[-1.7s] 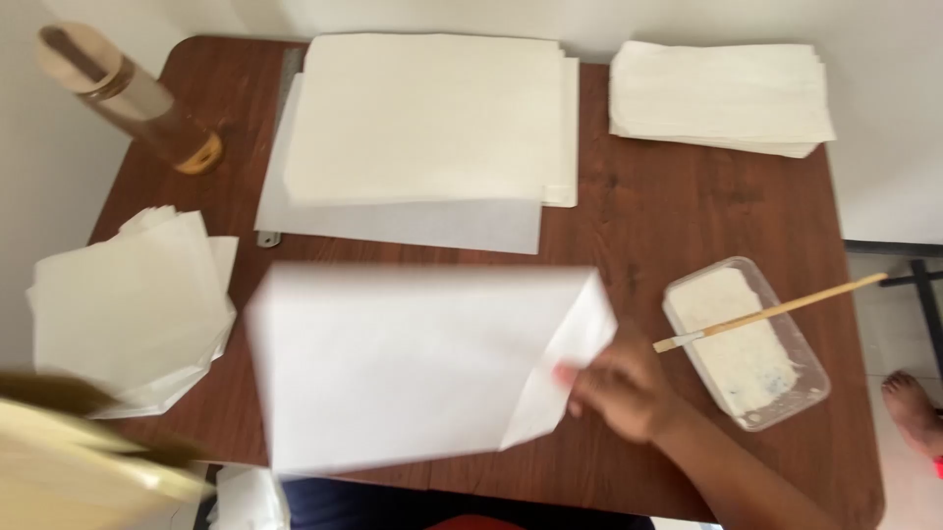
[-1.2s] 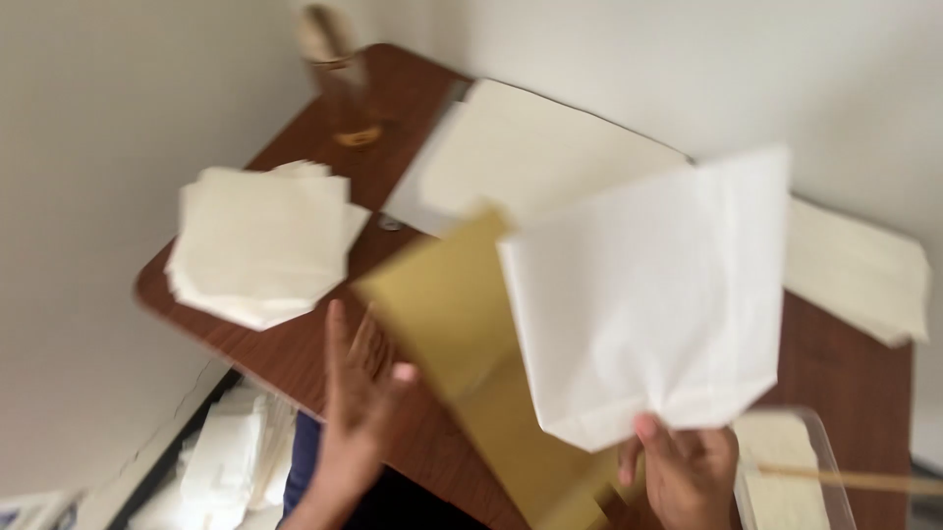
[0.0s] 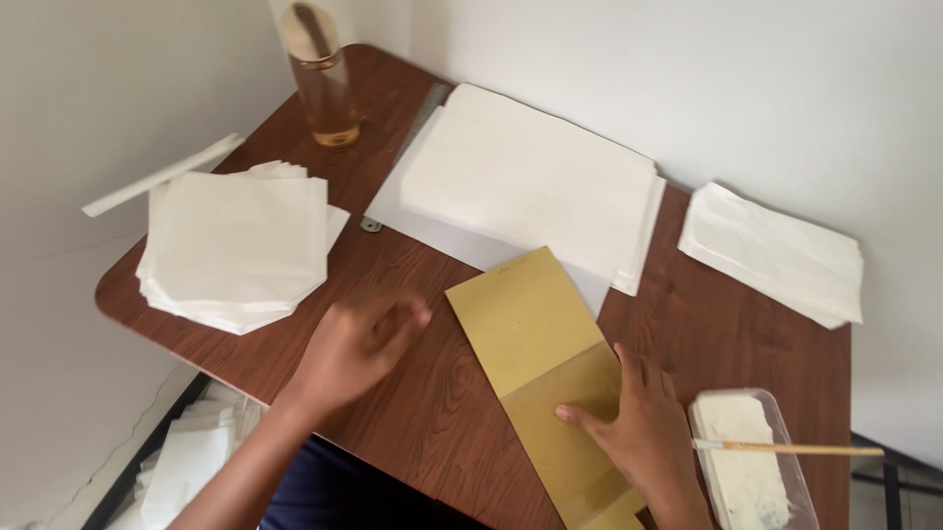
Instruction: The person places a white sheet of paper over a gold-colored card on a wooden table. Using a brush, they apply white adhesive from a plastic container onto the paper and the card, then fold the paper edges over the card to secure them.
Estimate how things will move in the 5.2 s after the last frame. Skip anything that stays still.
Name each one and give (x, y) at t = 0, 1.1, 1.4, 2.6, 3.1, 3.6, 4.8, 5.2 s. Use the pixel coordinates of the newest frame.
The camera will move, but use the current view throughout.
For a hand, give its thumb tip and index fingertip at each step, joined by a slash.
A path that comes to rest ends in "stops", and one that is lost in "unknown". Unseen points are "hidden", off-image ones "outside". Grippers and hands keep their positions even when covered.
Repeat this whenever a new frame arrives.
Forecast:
gold card template: (553, 375) (722, 337) (582, 356) (574, 327) (574, 327) (572, 328) (591, 288) (591, 288)
white paper sheet: (498, 228) (530, 346) (511, 362) (507, 370) (511, 373) (525, 383) (609, 402) (607, 403)
left hand: (419, 316)/(420, 316) (499, 436)/(488, 411) (461, 415)/(456, 383) (452, 423)/(445, 388) (449, 428)/(396, 348) (445, 433)/(425, 363) (554, 435)/(590, 361) (535, 456)/(590, 378)
right hand: (559, 409)/(621, 343) (782, 384)/(786, 378) (638, 368)/(655, 341) (553, 464)/(563, 415) (562, 467)/(557, 425) (567, 466)/(553, 431) (603, 453)/(615, 413) (606, 455)/(615, 411)

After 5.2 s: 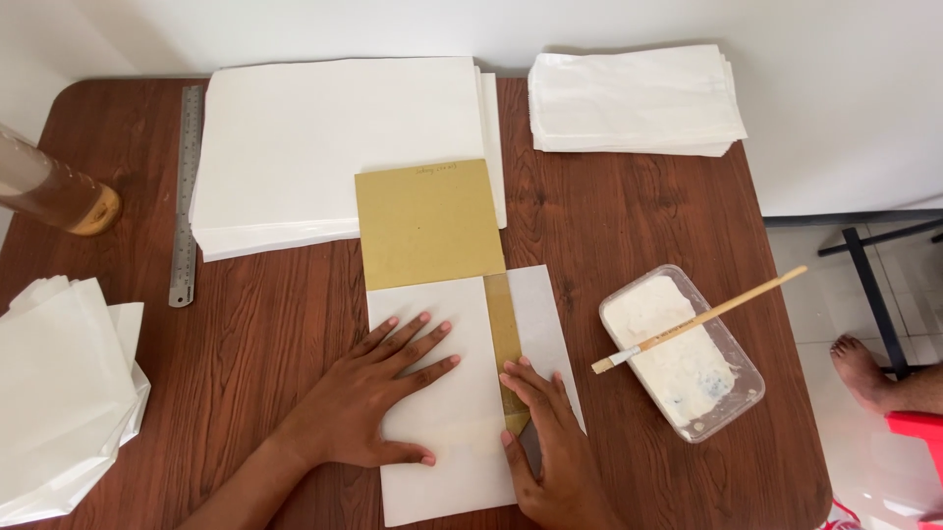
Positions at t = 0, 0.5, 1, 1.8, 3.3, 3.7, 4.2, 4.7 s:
wooden glue brush: (700, 318) (700, 318) (700, 318) (700, 318) outside (753, 270) (559, 400) (591, 410)
left hand: (439, 463)/(461, 357) (433, 429)/(459, 356) (438, 390)/(465, 314) (431, 407)/(461, 312) (441, 398)/(469, 303) (465, 400)/(465, 297) (466, 417)/(457, 281) (468, 417)/(459, 278)
right hand: (506, 428)/(501, 377) (493, 435)/(486, 395) (456, 479)/(413, 448) (615, 450)/(624, 404) outside (782, 260)/(743, 266) (572, 442)/(589, 417) (579, 417)/(605, 420)

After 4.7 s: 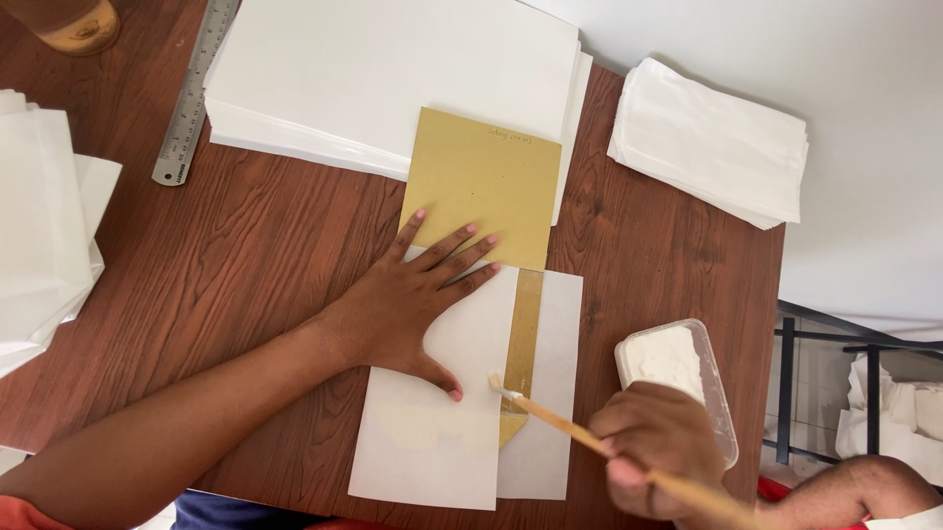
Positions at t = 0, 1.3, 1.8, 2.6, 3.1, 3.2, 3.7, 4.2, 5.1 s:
white paper sheet: (471, 383) (473, 382) (477, 379) (477, 379) (483, 375) (484, 370) (480, 361) (490, 362) (492, 363)
wooden glue brush: (619, 453) (665, 323) (627, 443) (695, 425) outside outside outside outside outside
left hand: (462, 408)/(499, 263) (464, 405)/(502, 262) (466, 405)/(503, 261) (468, 403)/(506, 260) (457, 396)/(502, 268) (448, 407)/(500, 268) (439, 420)/(495, 269) (449, 422)/(515, 272) (456, 422)/(516, 272)
right hand: (627, 469)/(625, 466) (668, 312)/(643, 329) (631, 447)/(627, 438) (682, 424)/(651, 412) outside outside/(892, 395) (922, 372)/(860, 373) (933, 367)/(858, 369) outside/(890, 388)

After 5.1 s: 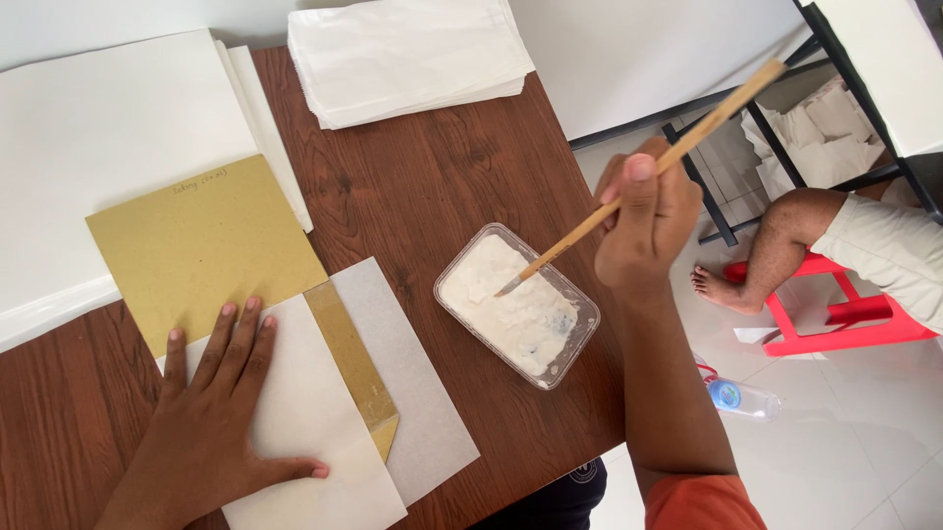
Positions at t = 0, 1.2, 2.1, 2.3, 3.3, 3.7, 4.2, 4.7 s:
white paper sheet: (317, 405) (320, 431) stops
wooden glue brush: (639, 180) (464, 308) (429, 315) (451, 356) (453, 397) (438, 350) (470, 348) (432, 337)
left hand: (330, 474)/(267, 316) (353, 478)/(260, 332) stops
right hand: (638, 162)/(609, 197) (466, 306)/(462, 298) (426, 303)/(428, 313) (440, 359)/(440, 333) (443, 398)/(446, 376) (424, 358)/(427, 336) (466, 339)/(466, 349) (425, 343)/(427, 324)

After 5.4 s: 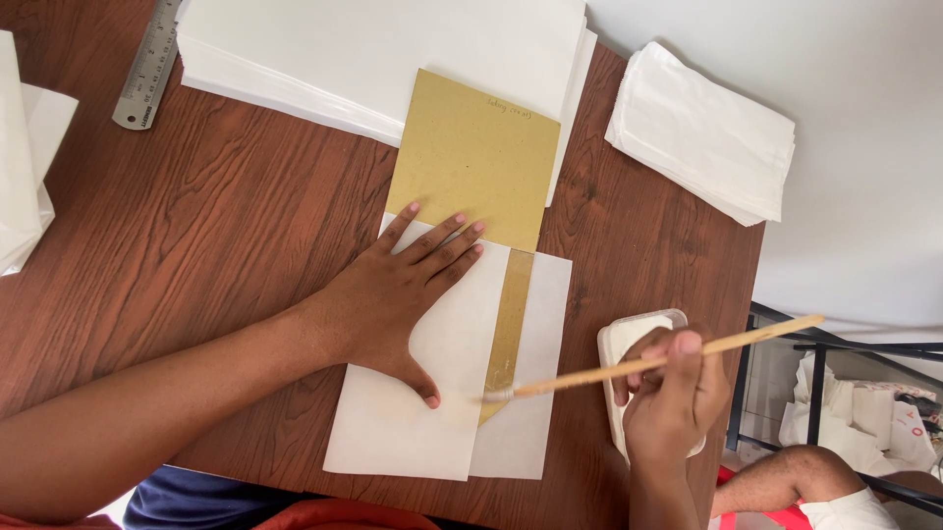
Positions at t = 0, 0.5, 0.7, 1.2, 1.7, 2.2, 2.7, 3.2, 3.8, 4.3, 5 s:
white paper sheet: (452, 355) (451, 356) (451, 355) (456, 354) (470, 335) (469, 338) (464, 349) stops
wooden glue brush: (653, 362) (645, 404) (635, 428) (642, 353) outside (907, 411) (731, 425) (685, 395) (700, 473) (867, 422) (882, 425)
left hand: (435, 414)/(479, 247) (436, 414)/(479, 247) (437, 412)/(480, 245) (437, 413)/(488, 248) (437, 396)/(505, 244) (432, 396)/(500, 243) (443, 403)/(497, 261) (436, 417)/(490, 260) (436, 417)/(491, 261) (435, 410)/(505, 257) (436, 412)/(508, 258)
right hand: (686, 342)/(645, 365) (653, 411)/(635, 386) (646, 438)/(623, 415) (680, 339)/(642, 358) outside/(884, 410) (909, 388)/(830, 388) (876, 426)/(834, 441) (691, 390)/(650, 393) (727, 489)/(673, 468) (909, 429)/(833, 414) outside/(869, 423)

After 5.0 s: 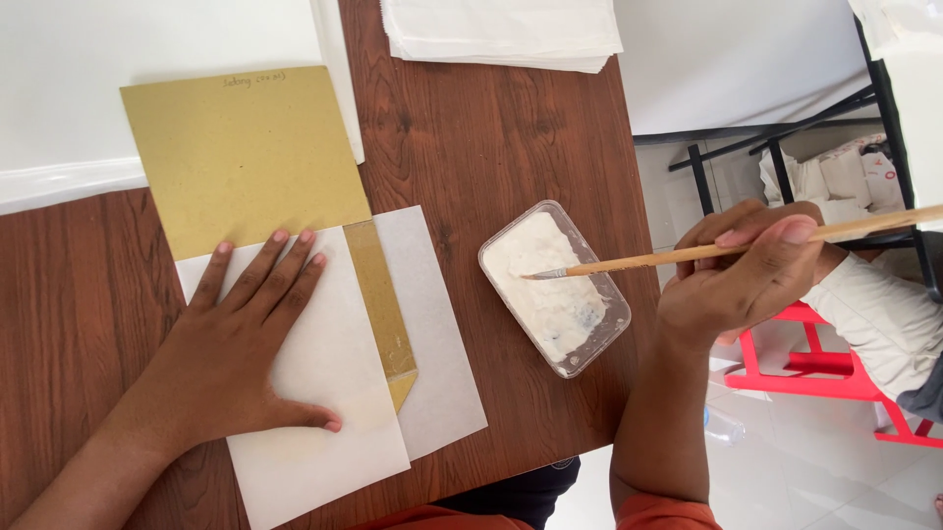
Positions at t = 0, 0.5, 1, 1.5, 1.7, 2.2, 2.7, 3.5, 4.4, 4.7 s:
wooden glue brush: (737, 246) (585, 268) (526, 411) (500, 434) (511, 459) (494, 472) (555, 370) (581, 377) (584, 234) (576, 242)
right hand: (804, 230)/(732, 246) (626, 215)/(598, 259) (556, 422)/(541, 413) (497, 434)/(522, 442) (536, 466)/(540, 459) (512, 484)/(510, 473) (555, 361)/(533, 377) (588, 374)/(564, 387) (607, 176)/(621, 186) (595, 182)/(612, 199)

